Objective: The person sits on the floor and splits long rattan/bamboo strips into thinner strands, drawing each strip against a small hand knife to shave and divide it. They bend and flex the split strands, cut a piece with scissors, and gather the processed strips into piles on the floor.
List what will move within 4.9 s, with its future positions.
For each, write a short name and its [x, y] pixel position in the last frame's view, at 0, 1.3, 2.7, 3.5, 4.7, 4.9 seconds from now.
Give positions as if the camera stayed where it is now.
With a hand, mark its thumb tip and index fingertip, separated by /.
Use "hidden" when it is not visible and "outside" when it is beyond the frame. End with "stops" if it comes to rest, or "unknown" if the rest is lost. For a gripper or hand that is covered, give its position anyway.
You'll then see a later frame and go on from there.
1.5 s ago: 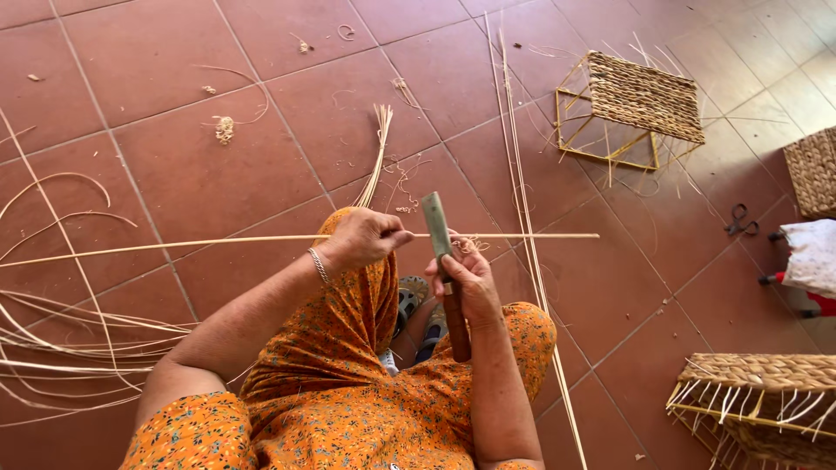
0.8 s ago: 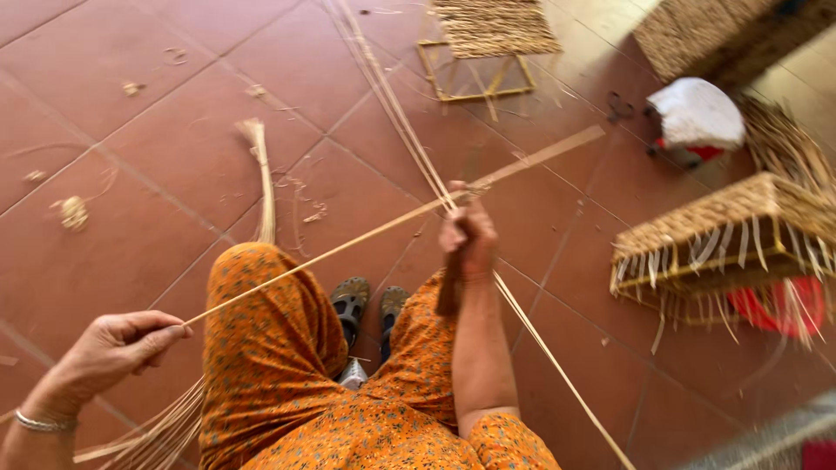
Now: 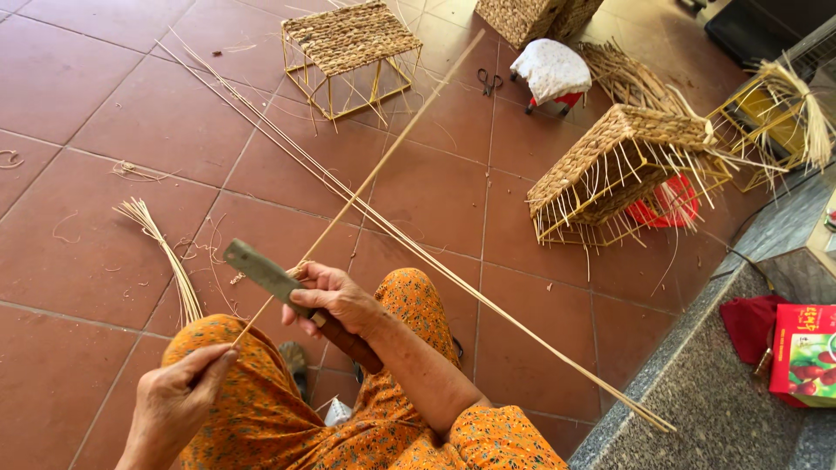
wooden-handled knife: [298, 300] [333, 276] [398, 276] [354, 344] [331, 357] [329, 363]
long rattan strip: [294, 272] [290, 280] [201, 392] outside outside outside
left hand: [229, 360]/[226, 347] [171, 392]/[176, 383] [131, 458]/[134, 451] [265, 336]/[268, 337] [261, 369]/[259, 367] [263, 366]/[261, 364]
right hand: [295, 292]/[286, 286] [330, 263]/[329, 256] [399, 253]/[379, 230] [348, 300]/[314, 314] [328, 323]/[301, 345] [321, 338]/[300, 331]

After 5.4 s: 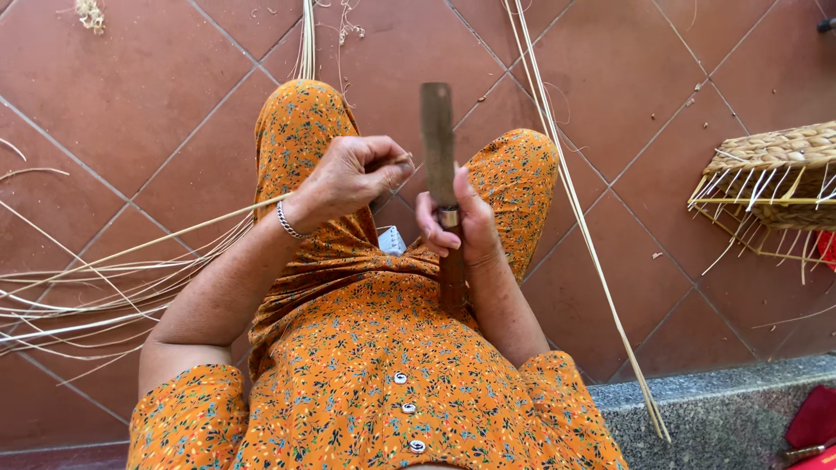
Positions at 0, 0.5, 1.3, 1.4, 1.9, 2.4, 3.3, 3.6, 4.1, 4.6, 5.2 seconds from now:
wooden-handled knife: [444, 196] [493, 196] [436, 213] [436, 213] [436, 213] [433, 213] [452, 203] [446, 205] [483, 193] [458, 203] [440, 222]
long rattan strip: [209, 222] [195, 180] [198, 200] [198, 199] [199, 194] [200, 183] [226, 206] [241, 198] [266, 183] [281, 178] [298, 184]
left hand: [410, 170]/[409, 169] [399, 98]/[387, 59] [394, 181]/[393, 180] [394, 182]/[392, 179] [394, 180]/[391, 179] [395, 176]/[390, 179] [385, 179]/[379, 180] [404, 178]/[395, 176] [384, 170]/[382, 168] [402, 170]/[400, 171] [417, 173]/[415, 178]
right hand: [470, 165]/[426, 167] [519, 179]/[505, 137] [461, 194]/[411, 170] [461, 197]/[410, 170] [461, 198]/[410, 171] [456, 193]/[409, 171] [476, 178]/[407, 169] [470, 185]/[417, 168] [518, 169]/[460, 143] [486, 179]/[422, 163] [463, 197]/[426, 187]

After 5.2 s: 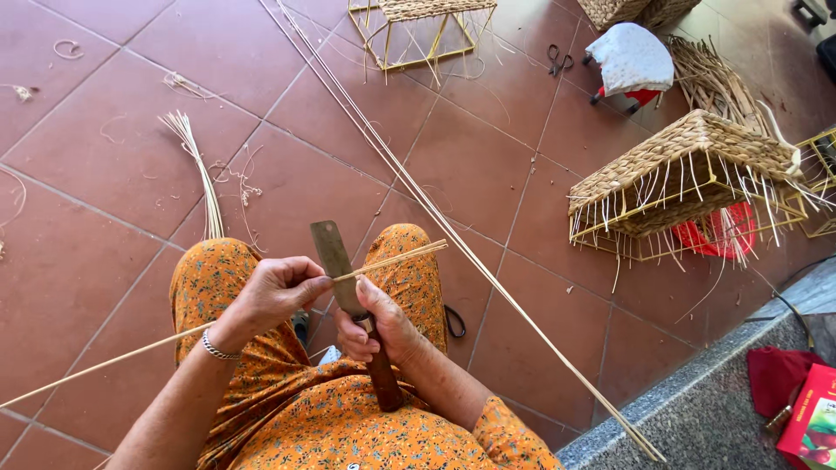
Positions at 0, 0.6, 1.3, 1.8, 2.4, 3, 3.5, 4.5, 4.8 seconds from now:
wooden-handled knife: [355, 311] [373, 304] [391, 297] [367, 309] [400, 282] [371, 300] [400, 281] [385, 287] [380, 289]
long rattan strip: [222, 322] [315, 278] [315, 277] [339, 275] [325, 270] [349, 276] [330, 271] [343, 267] [365, 255]
left hand: [329, 281]/[329, 286] [317, 281]/[317, 288] [307, 282]/[308, 287] [334, 278]/[334, 285] [317, 275]/[316, 279] [344, 276]/[339, 285] [315, 279]/[312, 284] [337, 271]/[333, 278] [360, 256]/[349, 236]
right hand: [366, 284]/[335, 287] [382, 267]/[328, 273] [408, 263]/[358, 253] [377, 279]/[345, 281] [415, 255]/[357, 253] [385, 275]/[343, 275] [419, 252]/[363, 252] [396, 257]/[355, 256] [388, 258]/[366, 279]

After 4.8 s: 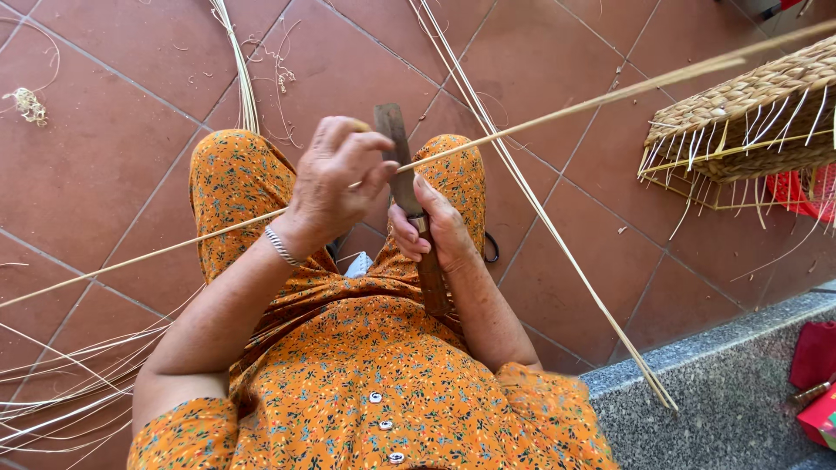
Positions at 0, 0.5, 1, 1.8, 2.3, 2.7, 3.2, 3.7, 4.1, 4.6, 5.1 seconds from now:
wooden-handled knife: [411, 209] [418, 194] [432, 182] [437, 176] [411, 186] [421, 189] [420, 193] [407, 202] [403, 205] [420, 191] [487, 215]
long rattan strip: [398, 168] [424, 145] [361, 152] [343, 151] [364, 157] [356, 165] [360, 170] [366, 175] [365, 177] [360, 167] [344, 128]
left hand: [393, 168]/[382, 144] [420, 139]/[418, 143] [270, 95]/[279, 106] outside [395, 90]/[388, 41] [344, 173]/[344, 174] [351, 176]/[350, 178] [358, 180]/[356, 185] [360, 180]/[357, 187] [349, 172]/[351, 175] [331, 135]/[333, 128]
right hand: [425, 174]/[398, 196] [432, 165]/[405, 175] [448, 150]/[403, 145] [463, 142]/[414, 120] [427, 151]/[382, 147] [436, 155]/[384, 149] [433, 160]/[376, 160] [423, 168]/[376, 163] [416, 174]/[367, 176] [437, 160]/[391, 152] [509, 189]/[466, 173]

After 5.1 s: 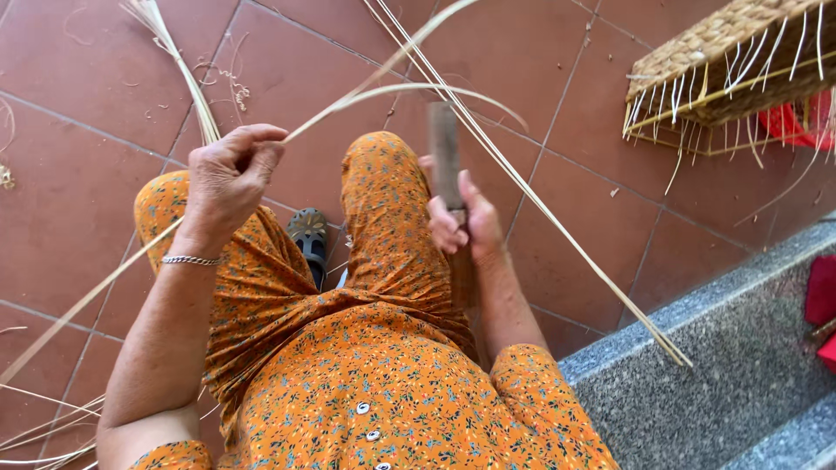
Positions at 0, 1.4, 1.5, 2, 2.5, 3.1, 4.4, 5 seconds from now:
wooden-handled knife: [452, 202] [515, 210] stops
long rattan strip: [290, 137] [312, 153] [301, 149] [266, 297] [602, 197] [260, 302] [306, 176] [280, 168]
left hand: [277, 147]/[279, 139] [288, 169]/[295, 150] [276, 165]/[278, 149] [199, 322]/[186, 283] [173, 468]/[181, 436] [201, 315]/[189, 286] [212, 210]/[211, 202] [264, 179]/[271, 172]
right hand: [471, 172]/[426, 162] [421, 124]/[400, 116] [413, 117]/[394, 110] [471, 248]/[456, 239] [530, 351]/[514, 378] [471, 61]/[448, 66] [354, 119]/[339, 138] [378, 66]/[369, 81]

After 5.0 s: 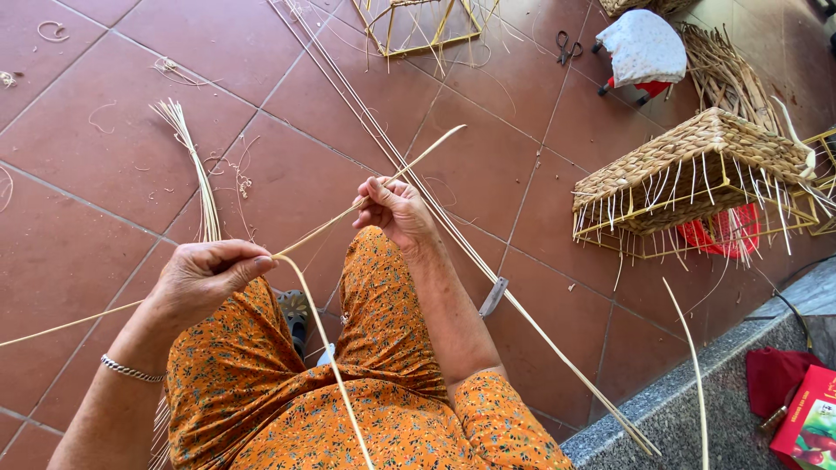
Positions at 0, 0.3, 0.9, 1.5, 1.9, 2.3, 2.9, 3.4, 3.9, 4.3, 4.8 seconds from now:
long rattan strip: [281, 256] [272, 253] [252, 240] [278, 207] [310, 254] [546, 252] [531, 298] [303, 331] [244, 301] [264, 298] [239, 255]
left hand: [265, 265]/[272, 259] [253, 261]/[261, 257] [246, 247]/[254, 244] [273, 216]/[275, 211] [295, 263]/[295, 256] outside outside [194, 342]/[177, 331] [225, 305]/[214, 300] [251, 303]/[232, 308] [192, 275]/[186, 271]
right hand: [375, 180]/[366, 190] [375, 172]/[367, 180] [370, 153]/[363, 162] [324, 180]/[309, 176] [351, 210]/[338, 219] [479, 457]/[434, 468] [470, 393]/[440, 410] [448, 174]/[431, 189] [417, 149]/[403, 152] [294, 292]/[278, 277] [295, 214]/[283, 221]

